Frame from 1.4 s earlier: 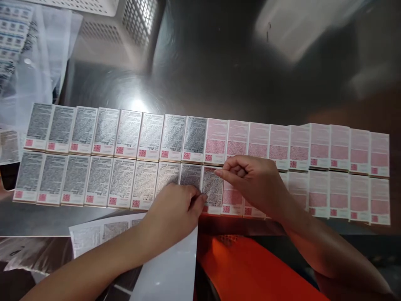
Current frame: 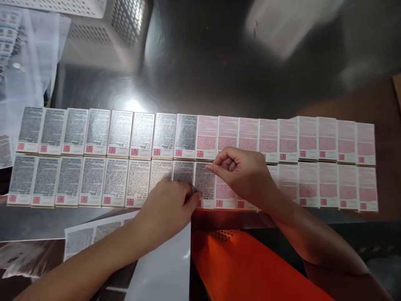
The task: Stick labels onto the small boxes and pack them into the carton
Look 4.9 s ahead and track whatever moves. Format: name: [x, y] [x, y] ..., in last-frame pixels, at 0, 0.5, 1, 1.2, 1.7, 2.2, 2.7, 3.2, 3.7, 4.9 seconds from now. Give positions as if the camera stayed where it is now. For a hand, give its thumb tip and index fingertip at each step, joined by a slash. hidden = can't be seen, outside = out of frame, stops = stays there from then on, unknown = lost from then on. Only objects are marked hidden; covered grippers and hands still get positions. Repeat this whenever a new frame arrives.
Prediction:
label backing sheet: [141, 263] [99, 300] [92, 222] [114, 219] [105, 231] [101, 256] [116, 243] [124, 238] [92, 200] [144, 201]
left hand: [196, 191]/[187, 209] [151, 181]/[131, 207] unknown
right hand: [209, 164]/[218, 165] [216, 204]/[208, 176] [138, 216]/[178, 152] [166, 180]/[176, 146] [145, 194]/[145, 185] [158, 216]/[159, 219] [187, 200]/[189, 194] [204, 195]/[188, 196] outside [213, 112]/[220, 119]

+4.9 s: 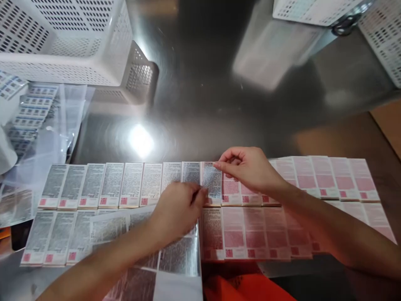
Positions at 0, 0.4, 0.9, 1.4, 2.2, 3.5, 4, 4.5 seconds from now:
label backing sheet: [154, 263] [158, 250] [159, 248] [159, 249] outside outside outside outside
silver printed label: [211, 181] [211, 180] [211, 179] [210, 179] [211, 187] [230, 210] stops
left hand: [206, 188]/[200, 208] [204, 189]/[200, 206] [203, 188]/[199, 205] [203, 188]/[199, 205] [165, 192]/[157, 222] [189, 293]/[174, 296] [196, 286]/[176, 289] [194, 281]/[177, 282]
right hand: [213, 163]/[219, 167] [210, 162]/[218, 167] [210, 162]/[218, 166] [210, 162]/[217, 166] [219, 218]/[218, 187] outside [251, 299]/outside [249, 286]/[239, 295]

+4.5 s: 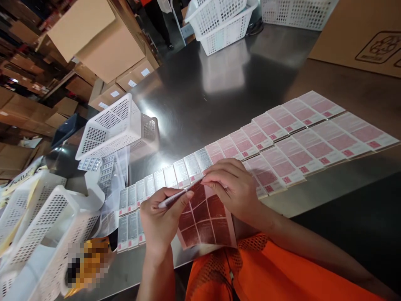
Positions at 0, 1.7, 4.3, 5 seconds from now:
label backing sheet: [202, 216] [173, 240] hidden [212, 247]
silver printed label: hidden [238, 176] [223, 169] [228, 176]
left hand: [190, 193]/[183, 196] [184, 167]/[195, 179] unknown
right hand: [209, 177]/[205, 182] [242, 175]/[245, 161] [219, 168]/[226, 155] [222, 162]/[228, 161]

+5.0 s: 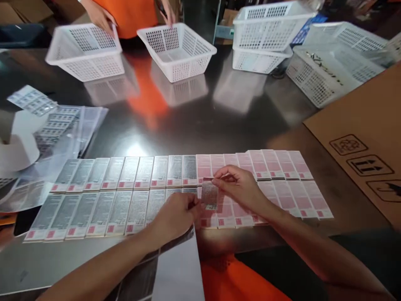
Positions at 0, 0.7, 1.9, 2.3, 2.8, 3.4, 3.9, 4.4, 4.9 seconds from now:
label backing sheet: [166, 269] [174, 267] [177, 267] [175, 267] [163, 282] [163, 239] [167, 221] [168, 231] [175, 233]
silver printed label: [209, 196] [209, 208] [208, 208] [207, 207] [204, 203] [207, 202] hidden hidden hidden
left hand: [203, 203]/[195, 214] [200, 209]/[197, 225] [200, 211]/[196, 227] [199, 211]/[194, 225] [202, 218]/[190, 229] [173, 168]/[159, 187] [177, 176]/[174, 165] [164, 177]/[164, 187] [165, 177]/[165, 186]
right hand: [212, 180]/[215, 180] [208, 186]/[214, 191] [207, 186]/[213, 191] [208, 186]/[213, 190] [211, 188]/[212, 175] [215, 251]/[210, 218] [202, 189]/[202, 173] [186, 182]/[186, 180] [194, 180]/[187, 184]

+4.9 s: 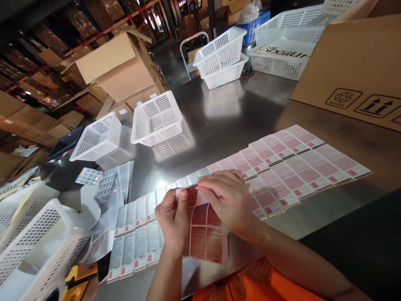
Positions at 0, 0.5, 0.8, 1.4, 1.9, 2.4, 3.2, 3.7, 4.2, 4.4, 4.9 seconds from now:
label backing sheet: [204, 226] [206, 227] [209, 226] [209, 225] [196, 207] [169, 227] [200, 230] [200, 223] stops
silver printed label: hidden hidden hidden hidden [187, 231] [230, 170] [215, 171] stops
left hand: [184, 189]/[187, 197] [187, 190]/[190, 192] [197, 190]/[196, 189] [198, 190]/[197, 189] [173, 178]/[176, 184] [182, 169]/[177, 186] [216, 179]/[213, 192] stops
right hand: [202, 183]/[199, 187] [200, 186]/[198, 181] [204, 184]/[199, 187] [207, 184]/[203, 192] [203, 243]/[204, 240] [231, 172]/[242, 162] [211, 161]/[219, 161] [211, 165]/[219, 165] stops

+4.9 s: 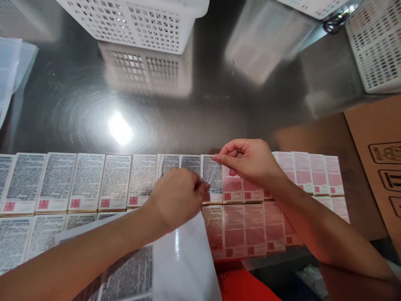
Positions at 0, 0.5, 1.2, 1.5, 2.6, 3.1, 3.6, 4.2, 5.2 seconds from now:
label backing sheet: [155, 263] [152, 277] outside [202, 295] [186, 285] outside outside outside outside
silver printed label: [212, 174] [212, 175] [231, 203] stops
left hand: [206, 185]/[194, 202] [205, 191]/[191, 206] [179, 190]/[164, 200] outside/[176, 166] [148, 265]/[138, 190] unknown
right hand: [209, 157]/[220, 159] [217, 151]/[227, 140] outside/[210, 246] [264, 277]/[277, 236] [234, 299]/[253, 260] outside outside outside outside

